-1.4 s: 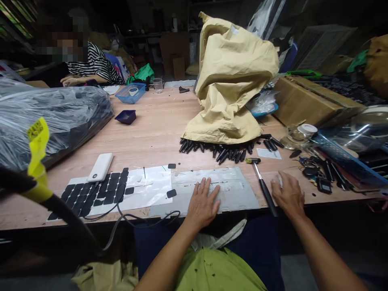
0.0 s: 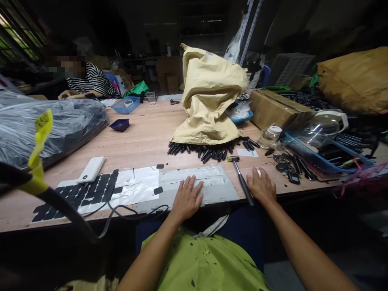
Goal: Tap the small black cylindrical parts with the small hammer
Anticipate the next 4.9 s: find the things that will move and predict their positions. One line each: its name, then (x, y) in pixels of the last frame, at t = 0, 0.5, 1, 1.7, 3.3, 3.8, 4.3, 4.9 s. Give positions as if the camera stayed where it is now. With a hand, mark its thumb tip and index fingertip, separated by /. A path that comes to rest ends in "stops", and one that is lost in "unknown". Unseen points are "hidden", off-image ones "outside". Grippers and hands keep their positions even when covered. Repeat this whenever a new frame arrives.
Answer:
right hand: (249, 175)/(251, 168) (249, 173)/(252, 167) (250, 174)/(254, 168) (252, 175)/(257, 169) (250, 166)/(257, 159) (251, 166)/(256, 159) (250, 167)/(257, 159) (251, 168)/(260, 160)

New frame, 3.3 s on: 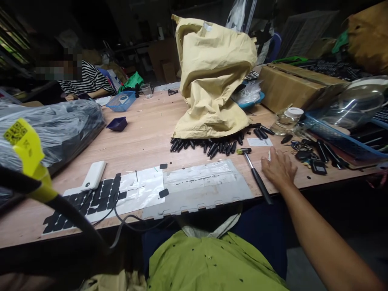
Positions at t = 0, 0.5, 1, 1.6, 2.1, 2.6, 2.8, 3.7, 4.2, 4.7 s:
small hammer with yellow head: (255, 172) (255, 172) (255, 172) (255, 172) (255, 172) (254, 169) (252, 173) (215, 186) (235, 180) (240, 175)
black cylindrical part: hidden hidden hidden (171, 145) (192, 158) (201, 173) (202, 172) (202, 171) (200, 163) hidden
right hand: (263, 156)/(270, 147) (264, 156)/(269, 147) (262, 157)/(271, 148) (264, 158)/(273, 149) (269, 157)/(275, 147) (251, 171)/(253, 170) (250, 176)/(251, 178) (219, 192)/(214, 181) (236, 182)/(232, 174) (240, 177)/(237, 169)

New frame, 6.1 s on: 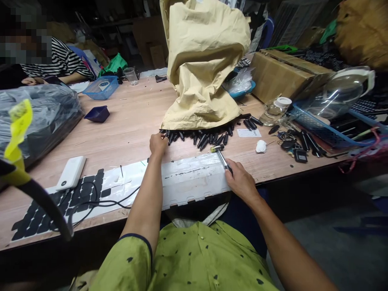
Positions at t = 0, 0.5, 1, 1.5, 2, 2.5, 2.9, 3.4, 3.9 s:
small hammer with yellow head: (227, 166) (226, 165) (225, 162) (211, 173) (209, 175) (231, 164) (230, 163) (228, 164) (235, 168)
black cylindrical part: (164, 135) (186, 154) (191, 161) (192, 161) (193, 162) (192, 162) hidden hidden hidden
left hand: (164, 137)/(164, 136) (180, 157)/(183, 152) (190, 163)/(191, 159) (193, 163)/(195, 160) (194, 163)/(195, 161) (193, 164)/(194, 162) (200, 212)/(201, 209) (219, 195)/(214, 163) (281, 98)/(277, 89)
right hand: (227, 170)/(224, 160) (226, 168)/(224, 158) (222, 168)/(219, 158) (213, 179)/(206, 168) (211, 179)/(205, 169) (232, 168)/(228, 160) stops

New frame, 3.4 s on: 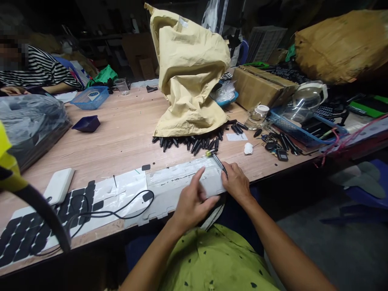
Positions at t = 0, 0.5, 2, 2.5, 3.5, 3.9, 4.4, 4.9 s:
small hammer with yellow head: (222, 167) (227, 171) (225, 169) (207, 181) (218, 165) (221, 168) stops
black cylindrical part: hidden hidden (188, 168) (188, 168) (189, 167) (193, 170) (194, 170) (194, 175)
left hand: (216, 197)/(209, 167) (263, 105)/(259, 98) (187, 171)/(188, 167) (189, 170)/(190, 167) (185, 167)/(189, 169) (188, 169)/(192, 172) (188, 169)/(193, 171) (191, 175)/(194, 178)
right hand: (225, 172)/(221, 163) (226, 171)/(222, 165) (221, 173)/(217, 164) (210, 187)/(202, 174) (210, 169)/(206, 164) (195, 166)/(191, 168) (197, 162)/(194, 166) (203, 167)/(200, 166)

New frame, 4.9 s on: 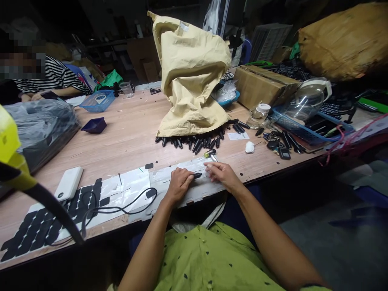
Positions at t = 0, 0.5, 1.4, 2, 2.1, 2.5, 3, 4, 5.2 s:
small hammer with yellow head: (217, 162) (217, 162) (220, 166) (220, 164) (220, 164) (220, 165) (208, 172) (208, 167) (219, 166)
black cylindrical part: hidden hidden hidden (163, 143) (165, 147) (186, 166) (189, 167) (191, 166) hidden
left hand: (192, 175)/(196, 178) (192, 174)/(195, 178) (192, 198)/(193, 193) (164, 147)/(163, 147) (166, 152)/(165, 152) (184, 170)/(184, 168) (187, 169)/(188, 166) (188, 170)/(190, 166) (160, 130)/(159, 126)
right hand: (204, 166)/(201, 166) (195, 172)/(191, 172) (216, 166)/(214, 162) (217, 166)/(214, 162) (216, 166)/(214, 162) (216, 166)/(217, 165) (208, 172)/(202, 169) (212, 169)/(205, 163) (220, 168)/(216, 162)

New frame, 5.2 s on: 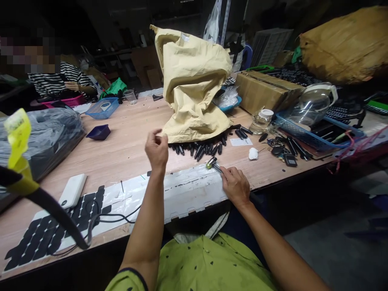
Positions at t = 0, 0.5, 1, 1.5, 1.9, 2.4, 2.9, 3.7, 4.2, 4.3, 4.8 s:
small hammer with yellow head: (221, 172) (220, 172) (222, 171) (210, 181) (209, 183) (222, 172) (222, 175) (222, 175) (222, 174) (222, 174) (211, 180)
black cylindrical part: hidden (175, 150) (190, 170) (192, 173) (192, 174) (195, 173) (206, 220) hidden hidden hidden hidden
black cylindrical part: hidden hidden hidden hidden hidden hidden hidden (181, 148) (192, 169) (195, 171) (195, 172)
left hand: (162, 136)/(161, 132) (175, 154)/(176, 156) (187, 175)/(188, 172) (191, 176)/(193, 172) (192, 176)/(194, 172) (192, 177)/(194, 173) (202, 218)/(204, 213) (183, 149)/(182, 152) (190, 173)/(190, 171) (192, 174)/(192, 172) (194, 175)/(195, 172)
right hand: (223, 174)/(218, 167) (222, 174)/(216, 168) (223, 172)/(218, 166) (210, 180)/(202, 173) (207, 182)/(200, 175) (223, 175)/(217, 169) (224, 176)/(218, 170) (223, 176)/(217, 170) (224, 175)/(218, 169) (224, 175)/(218, 169) (210, 180)/(203, 173)

